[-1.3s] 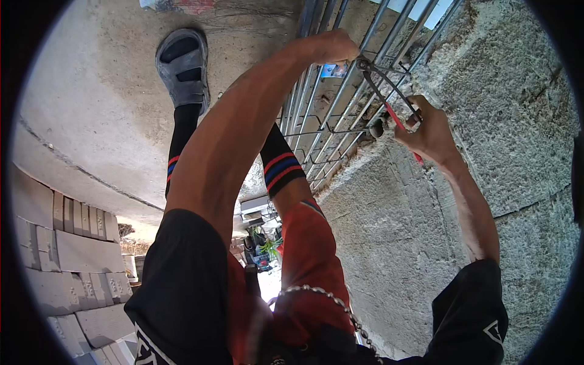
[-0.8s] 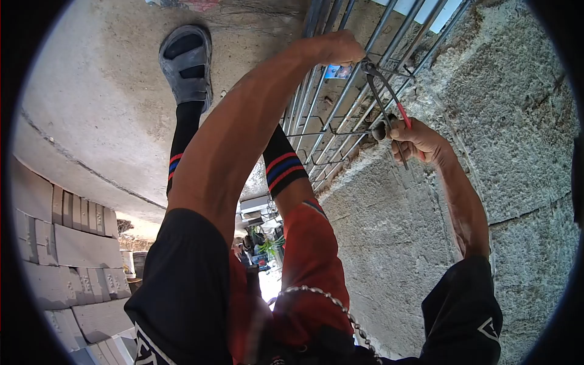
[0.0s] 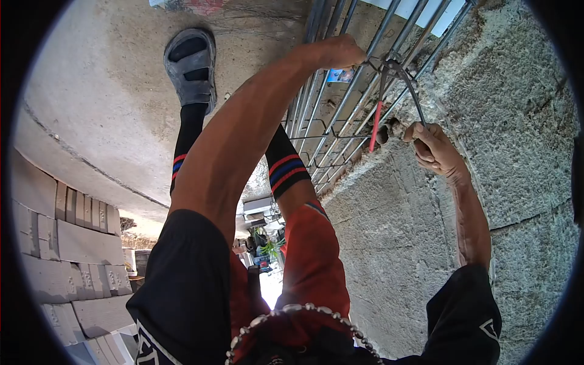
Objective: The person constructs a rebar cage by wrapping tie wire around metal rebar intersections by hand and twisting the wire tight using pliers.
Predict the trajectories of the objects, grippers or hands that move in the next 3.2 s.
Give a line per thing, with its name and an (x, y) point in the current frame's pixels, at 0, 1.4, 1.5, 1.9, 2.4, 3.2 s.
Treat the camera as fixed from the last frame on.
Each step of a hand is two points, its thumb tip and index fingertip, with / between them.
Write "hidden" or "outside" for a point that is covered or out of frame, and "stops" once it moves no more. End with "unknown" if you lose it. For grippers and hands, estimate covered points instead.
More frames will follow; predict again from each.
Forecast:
metal pliers with one red handle: (394, 99) (288, 250) (284, 257) (270, 254) (204, 313) hidden
left hand: (353, 64)/(347, 60) (242, 296)/(218, 272) (241, 316)/(223, 301) (162, 351)/(135, 335) unknown
right hand: (413, 131)/(407, 144) (282, 256)/(274, 255) (278, 259)/(271, 259) (264, 259)/(259, 263) (199, 318)/(180, 308) unknown

